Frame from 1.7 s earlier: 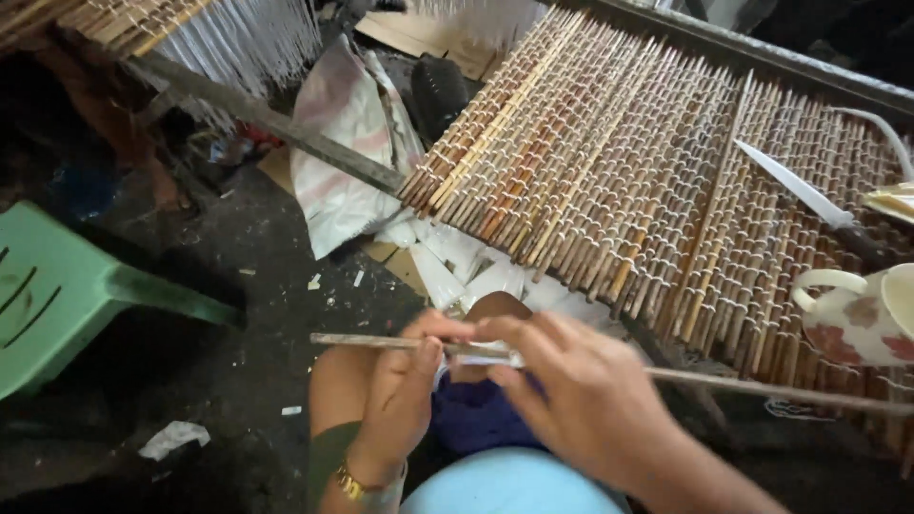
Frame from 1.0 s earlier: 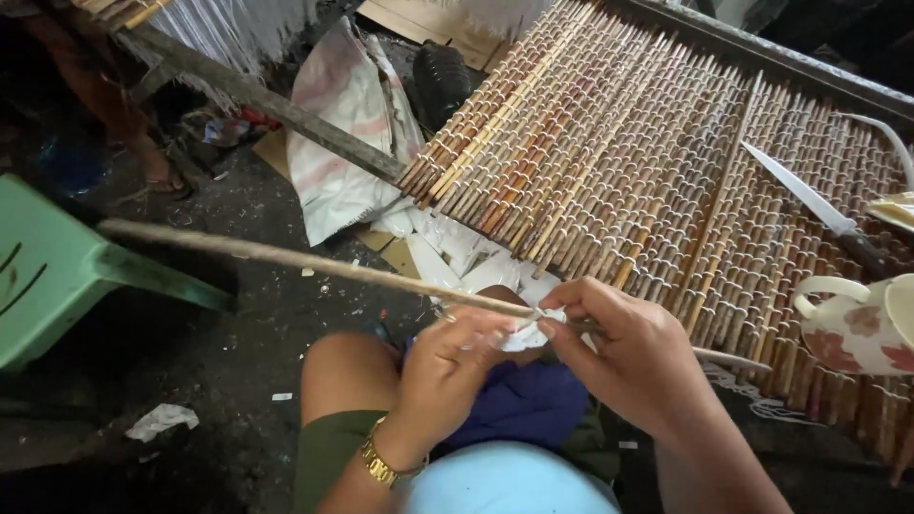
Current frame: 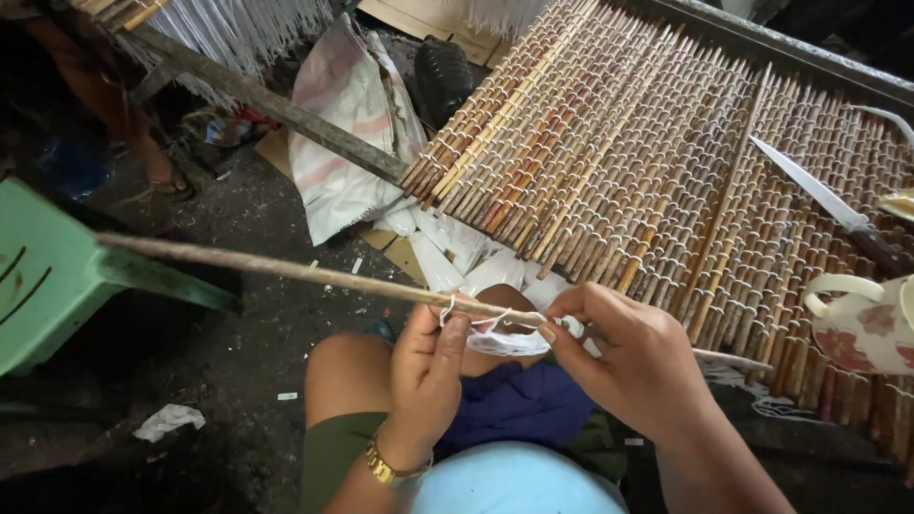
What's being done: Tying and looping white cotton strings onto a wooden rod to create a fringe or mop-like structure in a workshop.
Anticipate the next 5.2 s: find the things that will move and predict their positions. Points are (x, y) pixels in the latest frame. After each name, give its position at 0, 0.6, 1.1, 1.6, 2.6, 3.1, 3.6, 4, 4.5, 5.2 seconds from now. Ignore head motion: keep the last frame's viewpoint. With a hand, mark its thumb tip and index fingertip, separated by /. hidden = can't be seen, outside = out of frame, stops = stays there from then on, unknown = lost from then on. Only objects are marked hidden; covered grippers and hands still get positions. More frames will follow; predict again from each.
long wooden rod: (433, 298) (422, 281) (423, 286) (428, 284) (453, 275) (503, 254) (558, 161) (495, 290) (412, 270) (391, 283)
bunch of white cotton strings: (508, 337) (543, 327) (519, 329) (522, 328) (517, 334) (540, 326) (633, 292) (557, 340) (552, 334) (539, 340)
left hand: (463, 320)/(477, 313) (529, 343)/(526, 339) (523, 334)/(504, 339) (523, 344)/(536, 335) (422, 288)/(433, 295) (273, 269)/(285, 252) (350, 300)/(377, 316) (526, 305)/(548, 282) (526, 329)/(535, 330) (512, 325)/(515, 320)
right hand: (552, 329)/(554, 324) (542, 345)/(542, 306) (565, 320)/(551, 305) (561, 325)/(551, 305) (564, 310)/(558, 294) (632, 292)/(625, 279) (757, 193)/(760, 210) (603, 328)/(592, 304) (591, 321)/(581, 307) (575, 326)/(565, 313)

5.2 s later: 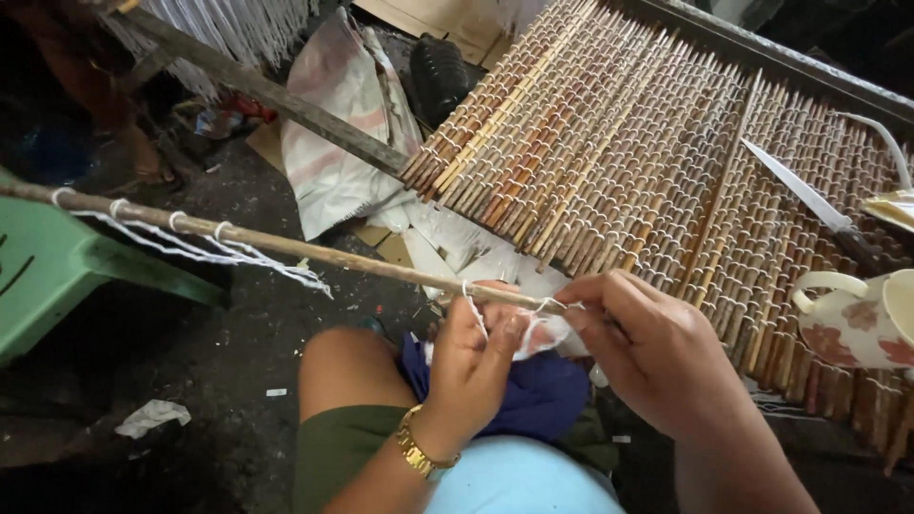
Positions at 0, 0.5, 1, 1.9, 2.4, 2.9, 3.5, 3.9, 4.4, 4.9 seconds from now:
long wooden rod: (393, 271) (386, 269) (398, 250) (400, 251) (388, 240) (386, 237) (486, 175) (444, 229) (328, 253) (328, 247)
bunch of white cotton strings: (540, 330) (556, 318) (538, 320) (556, 322) (536, 318) (539, 320) (579, 302) (592, 312) (554, 330) (557, 327)
left hand: (513, 314)/(516, 310) (532, 328)/(550, 321) (499, 307)/(513, 310) (444, 290)/(469, 292) (470, 283)/(468, 290) (404, 264)/(420, 294) (348, 268)/(380, 303) (488, 289)/(514, 280) (556, 339)/(556, 318) (548, 334)/(554, 325)
right hand: (576, 315)/(565, 304) (559, 336)/(577, 310) (596, 310)/(588, 295) (601, 310)/(591, 294) (590, 307)/(582, 291) (588, 304)/(579, 285) (699, 238)/(687, 223) (637, 285)/(618, 260) (602, 316)/(580, 297) (583, 320)/(582, 304)

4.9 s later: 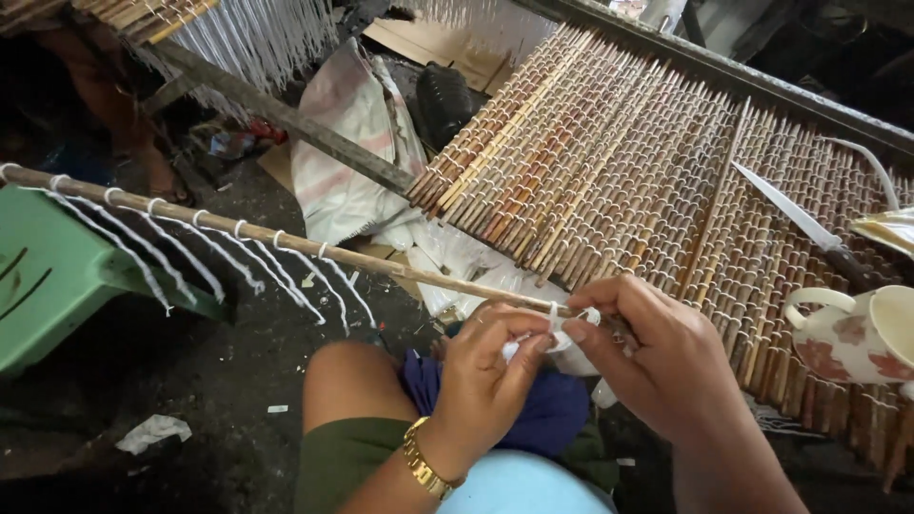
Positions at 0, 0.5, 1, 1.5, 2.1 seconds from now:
long wooden rod: (336, 254) (335, 248) (338, 262) (335, 236) (358, 239)
left hand: (542, 337)/(547, 329) (552, 339)/(533, 293) (556, 333)/(542, 344) (556, 345)/(550, 319) (486, 308)/(505, 298)
right hand: (574, 324)/(575, 311) (579, 308)/(581, 306) (589, 312)/(573, 302) (605, 310)/(577, 298) (601, 314)/(585, 293)

